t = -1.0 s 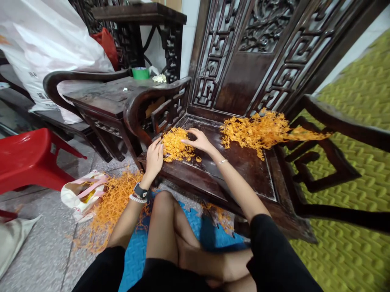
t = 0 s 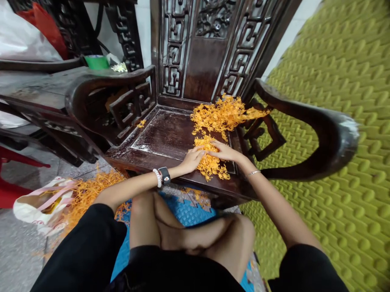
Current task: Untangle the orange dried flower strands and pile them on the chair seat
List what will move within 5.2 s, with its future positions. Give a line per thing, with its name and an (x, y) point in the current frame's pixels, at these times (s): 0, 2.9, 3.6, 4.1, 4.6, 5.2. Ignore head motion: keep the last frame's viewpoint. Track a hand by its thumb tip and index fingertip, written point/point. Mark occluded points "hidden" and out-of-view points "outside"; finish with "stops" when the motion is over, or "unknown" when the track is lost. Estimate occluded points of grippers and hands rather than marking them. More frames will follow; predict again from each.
large tangled bunch of orange flower strands: (222, 114) hidden (157, 103) stops
short orange flower sprig: (141, 124) hidden (181, 171) (173, 249) (178, 258) (191, 198)
right hand: (205, 153)/(205, 146) (191, 140)/(196, 144) (183, 171)/(187, 180) (177, 249)/(192, 258) (182, 277)/(197, 286) (193, 219)/(186, 233)

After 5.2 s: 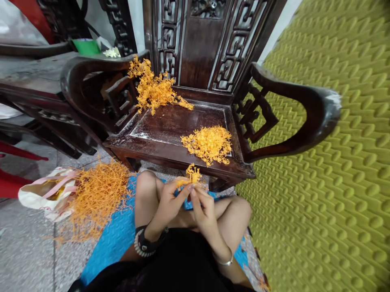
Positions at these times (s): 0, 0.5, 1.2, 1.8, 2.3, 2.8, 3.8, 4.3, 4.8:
short orange flower sprig: (191, 176) (170, 187) (160, 207) (185, 175) (182, 188) (182, 194) (181, 210) (128, 146) (178, 172)
left hand: (193, 184)/(194, 186) (177, 191)/(173, 202) (159, 223)/(149, 235) (177, 185)/(179, 190) (180, 195)/(175, 204) unknown
right hand: (194, 191)/(189, 204) (173, 188)/(174, 197) (229, 196)/(239, 214) (223, 133)/(218, 135) (184, 196)/(199, 203) (232, 167)/(240, 182) (192, 229)/(207, 240) (193, 232)/(194, 243) (224, 142)/(224, 135)

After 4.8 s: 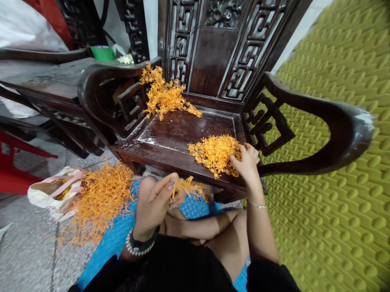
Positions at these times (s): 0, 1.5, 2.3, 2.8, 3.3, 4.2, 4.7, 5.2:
long branching orange flower strand: (201, 188) (201, 188) (212, 189) (206, 212) (200, 224) (219, 243) (193, 202) (203, 229)
left hand: (173, 177)/(172, 195) (107, 177)/(91, 174) (202, 188)/(201, 188) unknown
right hand: (233, 153)/(234, 146) (235, 157)/(234, 160) (221, 210)/(223, 206) (195, 208)/(190, 202) (201, 205)/(198, 209) (203, 220)/(192, 210) (187, 227)/(184, 208) (195, 198)/(189, 192)

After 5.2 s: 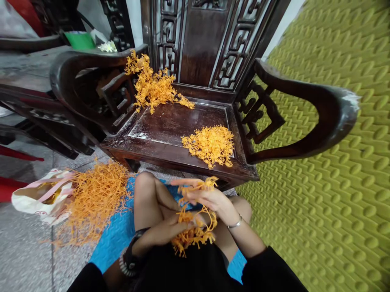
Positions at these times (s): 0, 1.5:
long branching orange flower strand: (195, 221) (157, 193)
left hand: (194, 222)/(197, 232) (153, 208)/(158, 220)
right hand: (190, 190)/(184, 184) (213, 133)/(223, 137)

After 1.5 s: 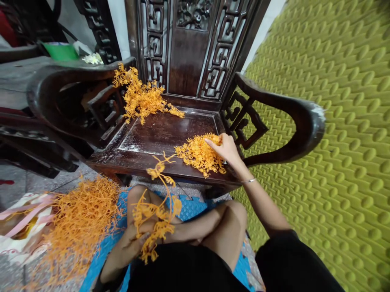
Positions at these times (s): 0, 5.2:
long branching orange flower strand: (155, 213) (176, 208)
left hand: (151, 229)/(156, 241) (178, 225)/(180, 233)
right hand: (205, 142)/(215, 145) (192, 197)/(183, 206)

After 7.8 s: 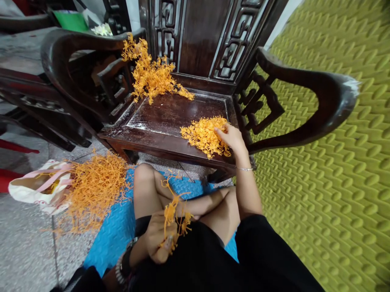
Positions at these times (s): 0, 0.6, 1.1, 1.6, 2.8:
long branching orange flower strand: (197, 199) (188, 194) (213, 211) (213, 200) (175, 180)
right hand: (215, 128)/(222, 131) (197, 187)/(182, 179) (236, 182)/(236, 200) (216, 169)/(218, 183) unknown

